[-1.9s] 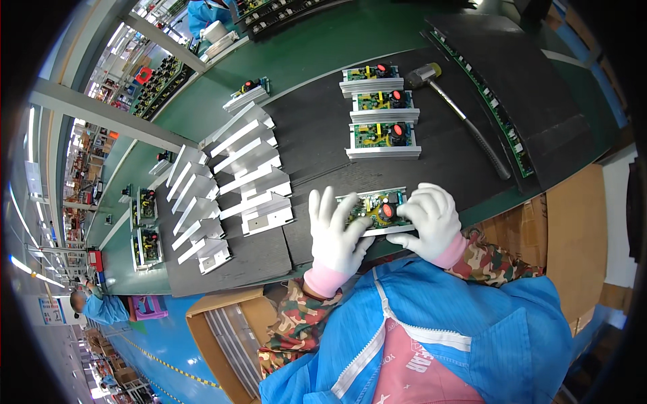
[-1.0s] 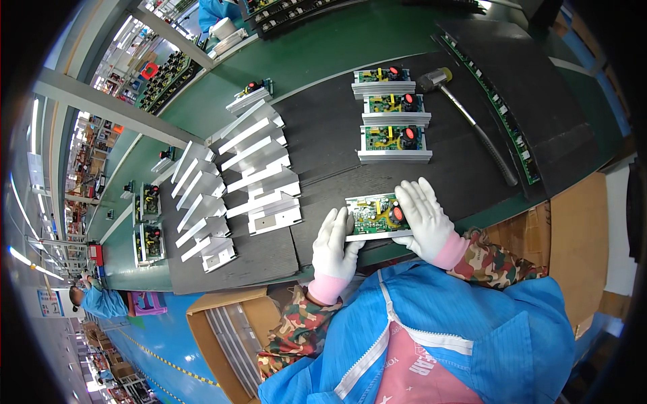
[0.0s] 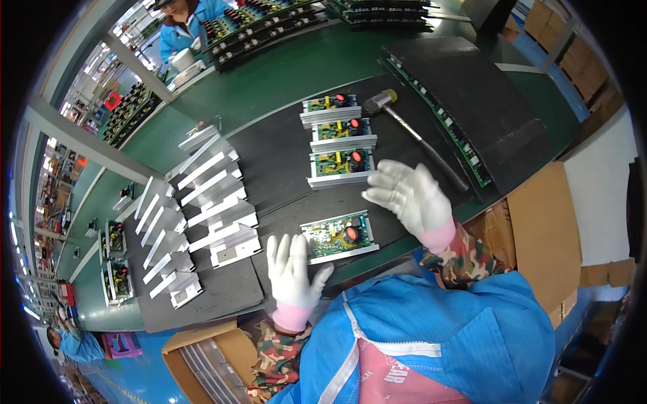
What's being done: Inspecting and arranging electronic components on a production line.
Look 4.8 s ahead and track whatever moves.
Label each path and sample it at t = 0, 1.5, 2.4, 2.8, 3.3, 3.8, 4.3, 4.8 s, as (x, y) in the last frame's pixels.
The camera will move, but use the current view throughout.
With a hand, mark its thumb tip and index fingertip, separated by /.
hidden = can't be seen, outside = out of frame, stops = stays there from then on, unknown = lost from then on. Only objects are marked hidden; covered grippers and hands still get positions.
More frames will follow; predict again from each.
circuit board in aluminum housing: (330, 108) (332, 109) (321, 82) (306, 84) stops
black foam sheet: (470, 103) (470, 103) (470, 103) (470, 103) (475, 105) (507, 87) (609, 143) hidden
left hand: (331, 265)/(303, 235) (284, 272)/(255, 260) (287, 274)/(257, 262) (276, 273)/(248, 258) (277, 274)/(247, 257) (279, 272)/(252, 255) stops
right hand: (382, 250)/(365, 200) (348, 117)/(334, 99) (323, 86)/(312, 66) (461, 96)/(476, 66) (521, 180)/(507, 182) (563, 140)/(558, 142) (599, 239)/(601, 226) (617, 195)/(621, 184)

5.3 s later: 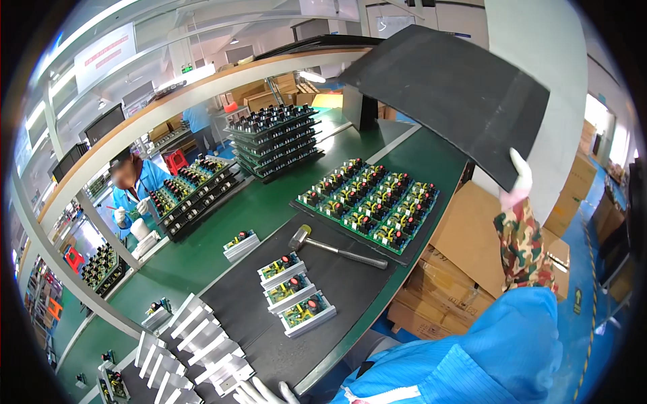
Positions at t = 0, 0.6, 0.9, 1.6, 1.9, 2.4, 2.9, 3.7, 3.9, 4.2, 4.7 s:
circuit board in aluminum housing: (281, 270) (281, 270) (281, 270) (281, 270) (281, 270) (281, 270) (265, 246) stops
circuit board in aluminum housing: (290, 292) (290, 292) (290, 292) (290, 292) (290, 292) (290, 292) (269, 267) stops
circuit board in aluminum housing: (307, 314) (307, 314) (307, 314) (307, 314) (307, 314) (301, 312) (284, 286) (288, 281) stops
black foam sheet: (455, 96) (412, 33) (340, 22) (311, 42) hidden hidden hidden hidden hidden hidden hidden
aluminum channel housing: (231, 375) (231, 375) (231, 375) (231, 375) (231, 375) (231, 375) (231, 372) (287, 342) (290, 339) (296, 346) (295, 346)
green circuit board: (391, 238) (391, 238) (391, 238) (391, 238) (391, 238) (391, 238) (391, 238) (389, 236) (393, 235) (341, 301) (331, 318)
left hand: (282, 386)/(252, 377) (280, 385)/(253, 377) (280, 384)/(253, 375) (284, 388)/(256, 381) (284, 388)/(258, 383) (247, 382)/(212, 371) (227, 380)/(213, 364) (296, 351)/(272, 334) (297, 345)/(277, 332) (294, 346)/(284, 334) (292, 346)/(283, 335)
right hand: (505, 159)/(506, 149) (477, 75)/(474, 74) (372, 17)/(370, 24) (313, 46)/(324, 23) (281, 75)/(290, 54) (324, 335)/(292, 321) (295, 297)/(271, 278) (388, 239)/(397, 231) (394, 235)/(402, 229) (353, 302)/(358, 293) (338, 328)/(342, 318)

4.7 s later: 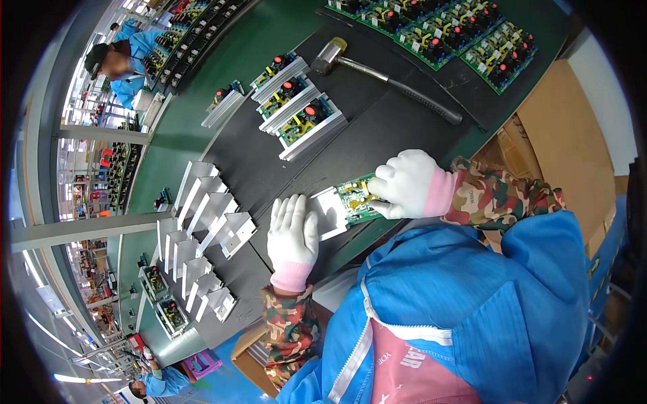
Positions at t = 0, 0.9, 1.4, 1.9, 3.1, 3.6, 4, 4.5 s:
green circuit board: (366, 197) (365, 204) (365, 198) (364, 198) (362, 197) (365, 197) (352, 203) (351, 203)
right hand: (375, 200)/(383, 187) (378, 205)/(383, 188) (374, 200)/(382, 185) (375, 201)/(381, 186) (376, 211)/(367, 178) (380, 213)/(356, 177) (370, 221)/(344, 190) (366, 220)/(343, 184)

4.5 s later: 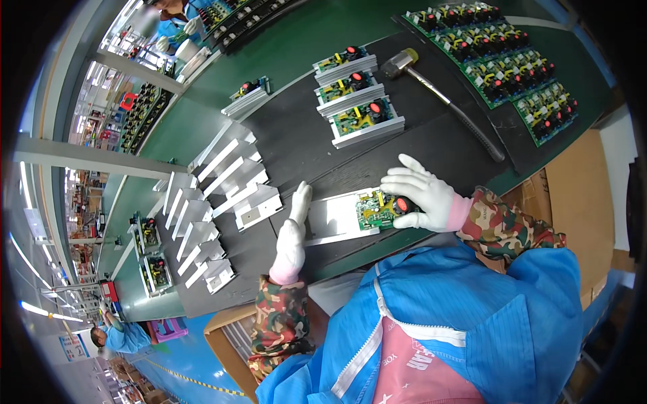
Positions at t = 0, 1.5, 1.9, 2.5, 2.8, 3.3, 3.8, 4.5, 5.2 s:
aluminum channel housing: (342, 217) (363, 213) (357, 214) (373, 158) stops
aluminum channel housing: (256, 206) (256, 206) (256, 206) (258, 215) (313, 235) (330, 224) (337, 231) stops
green circuit board: (386, 208) (365, 211) (358, 213) (371, 155) stops
green circuit board: (538, 123) (538, 123) (538, 123) (538, 123) (538, 118) (505, 128) (391, 219) (389, 223) (394, 223)
left hand: (293, 222)/(309, 190) (362, 241)/(358, 228) (360, 238)/(339, 207) (243, 219)/(237, 198) (310, 228)/(303, 199) (336, 231)/(325, 205) (343, 237)/(330, 211) (342, 235)/(331, 212) (340, 231)/(333, 213)
right hand: (396, 228)/(382, 188) (381, 241)/(392, 227) (375, 232)/(372, 205) (426, 138)/(425, 103) (533, 117)/(541, 115) (519, 137)/(525, 128) (398, 222)/(410, 212) (397, 228)/(408, 214) (404, 242)/(403, 205)

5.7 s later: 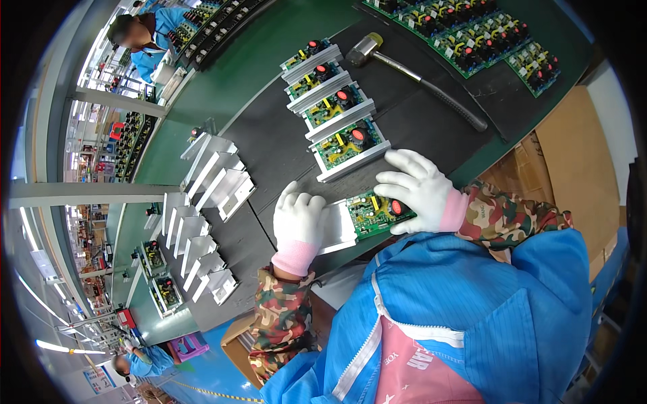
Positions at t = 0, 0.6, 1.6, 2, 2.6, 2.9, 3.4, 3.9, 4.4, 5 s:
aluminum channel housing: (327, 228) (326, 228) (316, 232) (317, 234) (317, 238) (324, 238) (320, 239) (325, 235) (327, 232) (331, 230)
green circuit board: (379, 212) (377, 216) (354, 221) (346, 227) (326, 236) (323, 236) (318, 237) (325, 233) (326, 231) (332, 227)
left hand: (323, 209)/(318, 209) (323, 208)/(321, 209) (261, 243)/(280, 206) unknown
right hand: (393, 230)/(377, 187) (390, 237)/(367, 198) (359, 238)/(345, 197) (351, 228)/(336, 195) (340, 247)/(316, 207) (328, 251)/(308, 211) (362, 240)/(332, 202) (342, 225)/(324, 196) (341, 221)/(322, 195) (365, 238)/(361, 190)

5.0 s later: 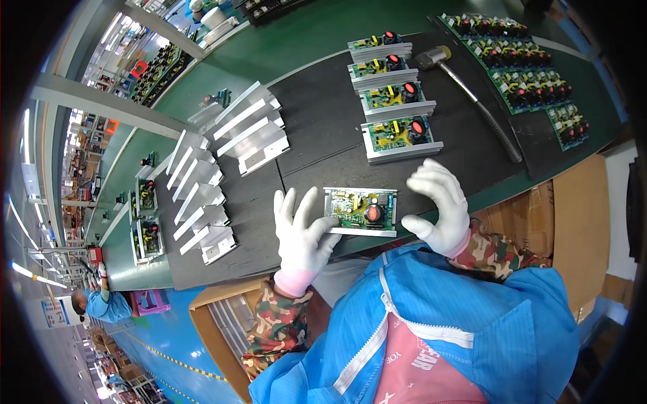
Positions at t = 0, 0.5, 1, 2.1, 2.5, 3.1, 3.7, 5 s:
circuit board in aluminum housing: (379, 45) (379, 45) (379, 45) (379, 45) (379, 45) (382, 49) (327, 41) (309, 50)
aluminum channel housing: (360, 212) (373, 210) (371, 210) (372, 211) (370, 211) (370, 211) (370, 211) (362, 203)
green circuit board: (361, 210) (372, 206) (371, 207) (371, 210) (370, 209) (370, 209) (370, 209) (359, 193)
left hand: (339, 237)/(330, 214) (363, 236)/(360, 218) (354, 238)/(326, 209) (357, 240)/(332, 215) (359, 241)/(319, 214) (298, 238)/(257, 227) (301, 234)/(268, 223) (367, 220)/(331, 181)
right hand: (405, 225)/(410, 178) (390, 234)/(402, 214) (394, 227)/(401, 199) (395, 236)/(395, 202) (409, 211)/(414, 164) (404, 52)/(382, 43) (336, 38)/(331, 34) (393, 211)/(378, 173)

